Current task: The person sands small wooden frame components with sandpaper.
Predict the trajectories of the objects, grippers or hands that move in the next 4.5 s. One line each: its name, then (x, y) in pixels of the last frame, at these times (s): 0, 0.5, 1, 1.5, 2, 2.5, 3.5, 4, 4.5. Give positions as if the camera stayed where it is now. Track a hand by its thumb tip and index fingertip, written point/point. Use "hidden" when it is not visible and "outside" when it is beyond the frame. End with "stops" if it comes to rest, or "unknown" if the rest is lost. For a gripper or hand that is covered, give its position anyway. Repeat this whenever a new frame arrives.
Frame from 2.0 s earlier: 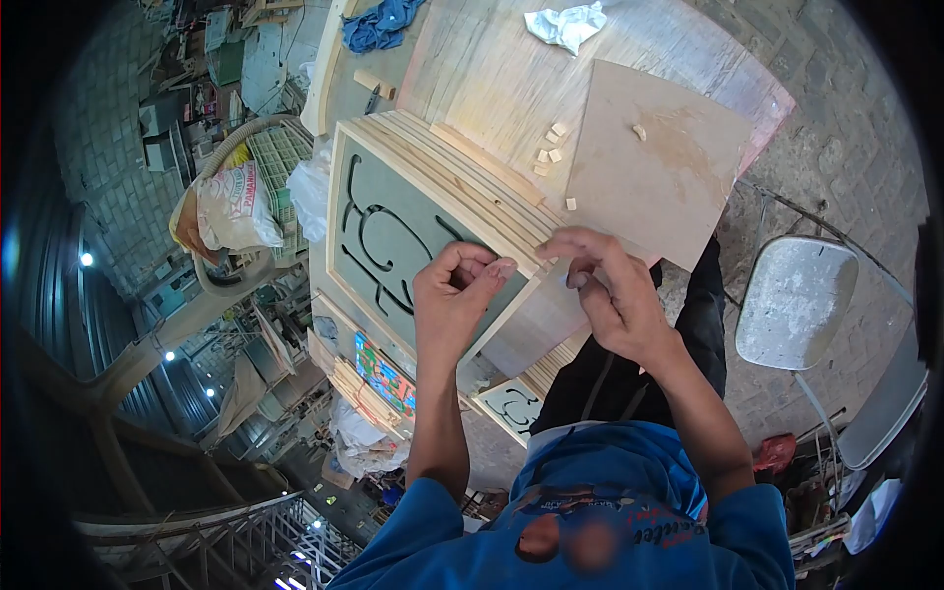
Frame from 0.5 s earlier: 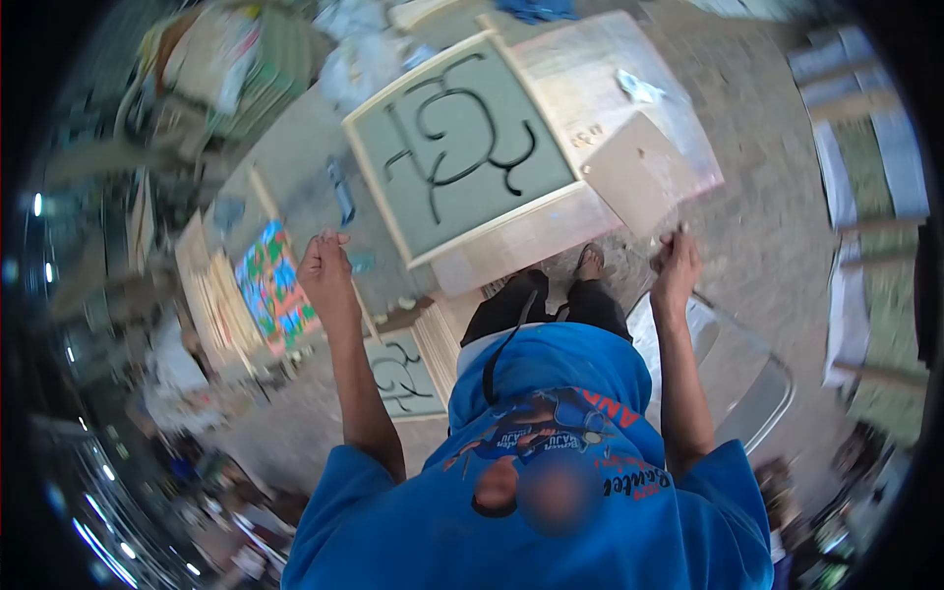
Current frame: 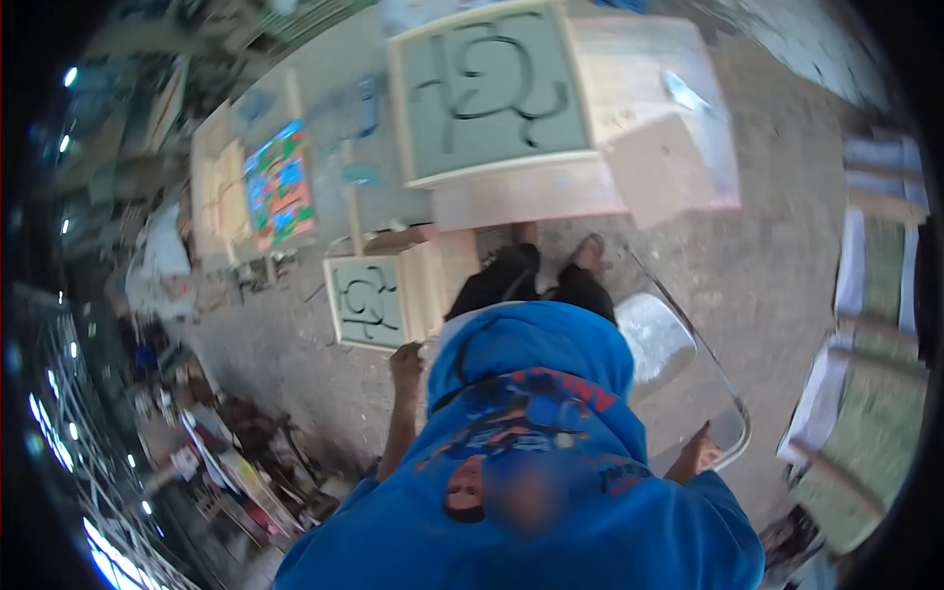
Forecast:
white metal folding chair: (676, 369) (650, 391) (651, 377) (598, 397) (611, 365) hidden hidden hidden hidden
left hand: (416, 346)/(419, 344) (368, 270)/(369, 276) (382, 254)/(388, 253) (403, 255)/(410, 244) (425, 254)/(430, 250) (480, 322)/(478, 326) (530, 350)/(527, 342) (521, 357)/(519, 347) (433, 265)/(429, 253)
right hand: (710, 430)/(715, 453) (656, 450)/(648, 468) (643, 469)/(640, 470) (544, 466)/(537, 463) (562, 423)/(558, 426) (668, 298)/(667, 307) (555, 235)/(553, 232) (574, 247)/(564, 248) (588, 251)/(587, 253)

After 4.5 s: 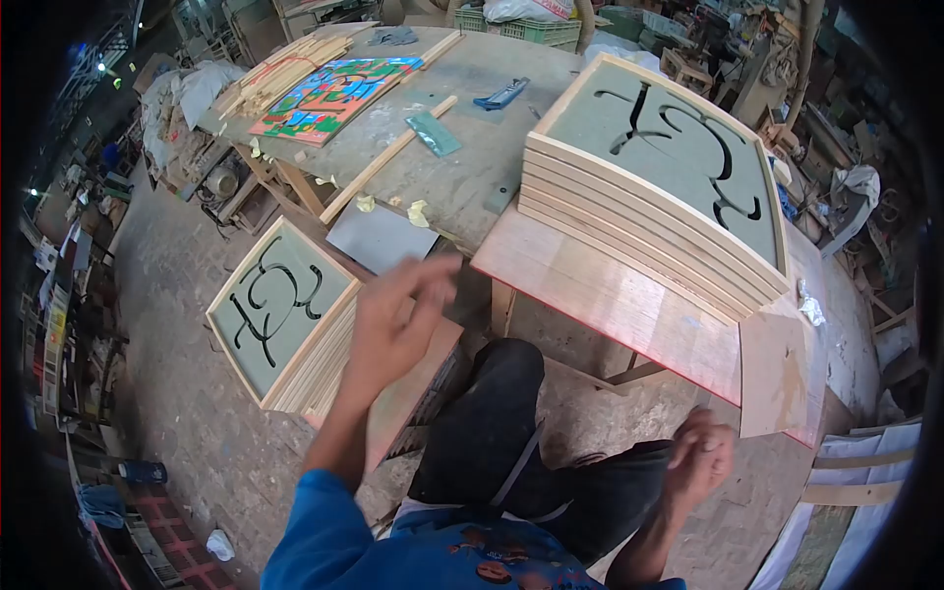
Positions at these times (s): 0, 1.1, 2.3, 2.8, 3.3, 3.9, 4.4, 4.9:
left hand: (439, 293)/(454, 266) (492, 146)/(492, 119) (492, 170)/(479, 115) (491, 183)/(459, 104) (491, 185)/(455, 106) (504, 182)/(460, 106) (485, 160)/(452, 109) (500, 158)/(471, 108)
right hand: (704, 427)/(686, 434) (789, 341)/(804, 319) (775, 313)/(784, 292) (773, 309)/(784, 292) (770, 309)/(781, 291) (768, 330)/(785, 301) (765, 341)/(792, 314) (765, 336)/(792, 310)

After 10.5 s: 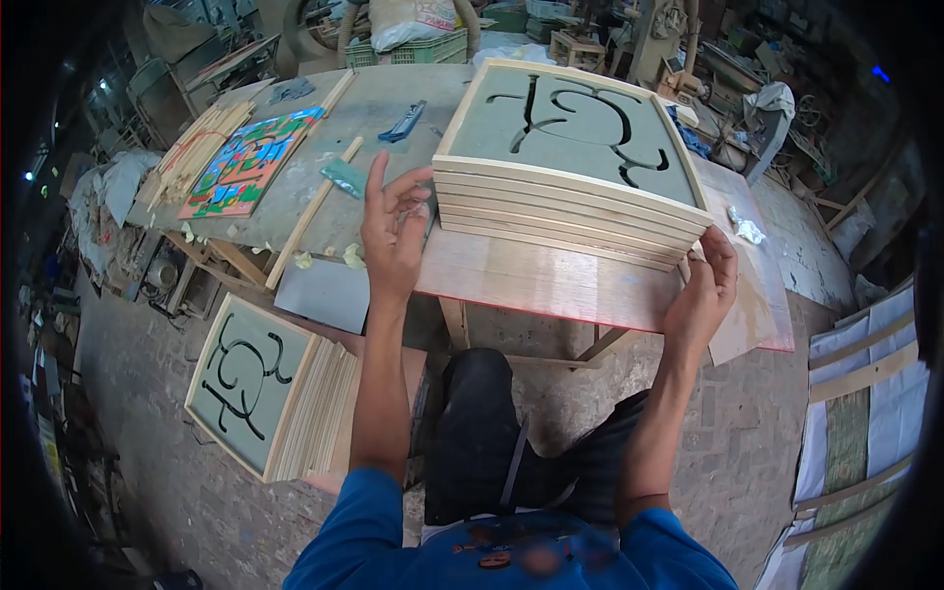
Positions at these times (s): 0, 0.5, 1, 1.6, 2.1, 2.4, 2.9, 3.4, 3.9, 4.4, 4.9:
left hand: (418, 210)/(384, 153) (418, 210)/(388, 153) (418, 208)/(388, 154) (407, 194)/(389, 163) (611, 180)/(618, 141) (686, 214)/(712, 175) (690, 220)/(709, 180) (721, 234)/(748, 215) (722, 285)/(744, 285) (755, 199)/(723, 159) (748, 179)/(737, 151)
right hand: (697, 260)/(706, 228) (698, 257)/(708, 229) (698, 259)/(709, 228) (730, 287)/(737, 287) (589, 407)/(582, 395) (594, 395)/(591, 384) (598, 384)/(595, 369) (606, 381)/(601, 362) (603, 380)/(599, 362) (612, 379)/(609, 356) (597, 387)/(595, 369)

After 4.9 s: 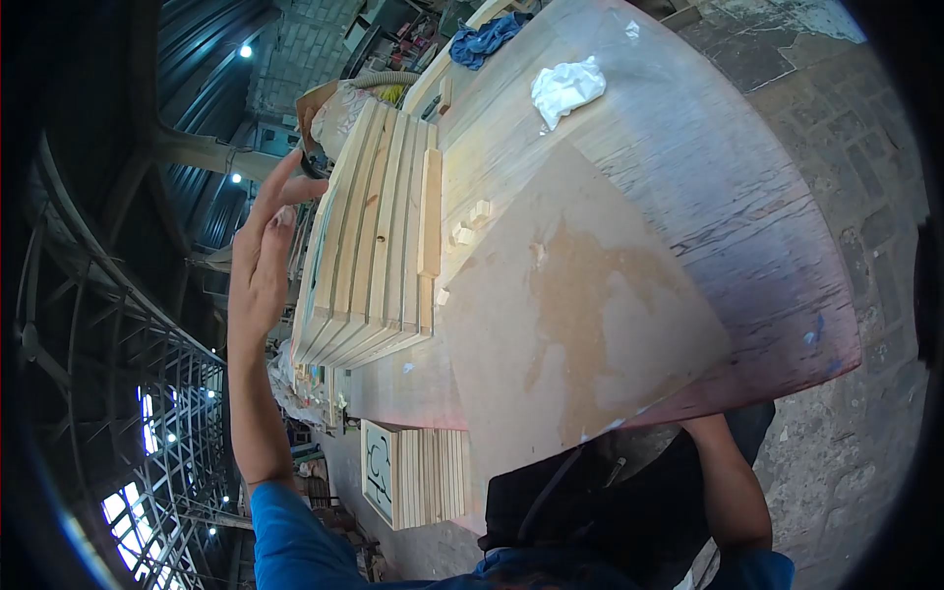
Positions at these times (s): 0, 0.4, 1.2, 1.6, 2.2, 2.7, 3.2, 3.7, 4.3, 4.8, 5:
left hand: (286, 208)/(302, 152) (293, 204)/(307, 155) (186, 288)/(192, 294) (294, 453)/(297, 450) (319, 474)/(322, 469) (285, 400)/(288, 398) (298, 364)/(306, 370) (311, 357)/(301, 352) (302, 349)/(294, 350) (300, 366)/(296, 366) (298, 375)/(297, 371)
right hand: (614, 411)/(618, 382) (593, 447)/(602, 425) (637, 423)/(644, 403) (556, 489)/(544, 471) (306, 465)/(299, 463) (280, 413)/(293, 425) (358, 478)/(381, 504) outside (510, 477)/(544, 465) (553, 526)/(588, 526) (587, 539)/(612, 543)

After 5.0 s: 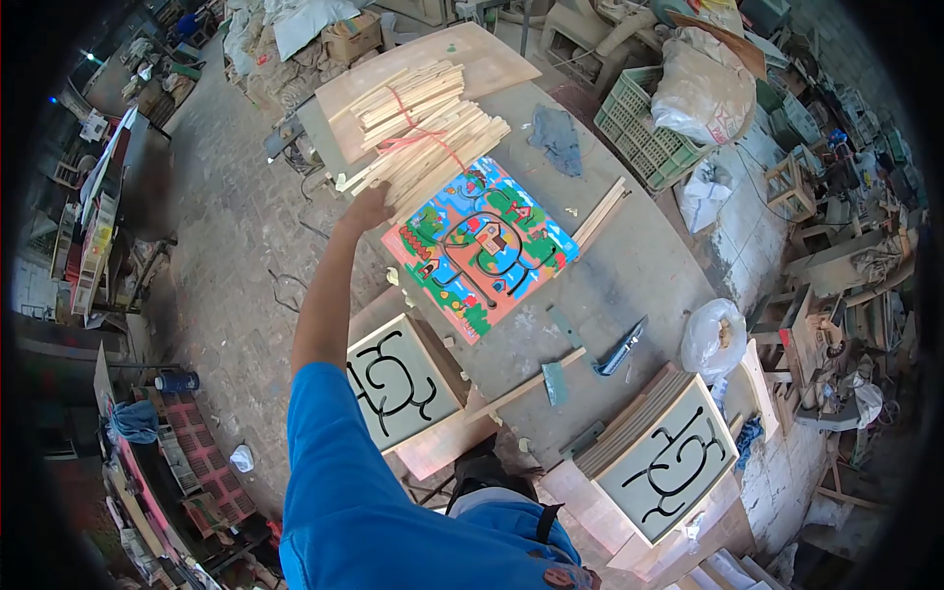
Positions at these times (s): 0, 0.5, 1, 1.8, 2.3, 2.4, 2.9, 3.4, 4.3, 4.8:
bunch of thin wooden strips: (437, 168) (402, 216) (569, 367) (704, 547) (705, 546) (707, 547) (688, 551) (679, 554) (702, 589) (734, 585)
left hand: (392, 209)/(387, 186) (385, 280)/(382, 269) (545, 436)/(551, 410) (646, 582)/(662, 563) (649, 579)/(658, 562) (647, 583)/(649, 566) (689, 559)/(698, 541) (683, 545)/(690, 534) outside/(705, 582) (735, 588)/(737, 581)
right hand: (577, 568)/(571, 567) (596, 554)/(591, 553) (573, 578)/(569, 581) (699, 570)/(696, 561) (684, 574)/(705, 549) (684, 576)/(703, 549) (667, 573)/(691, 552) (667, 572)/(671, 561) outside outside

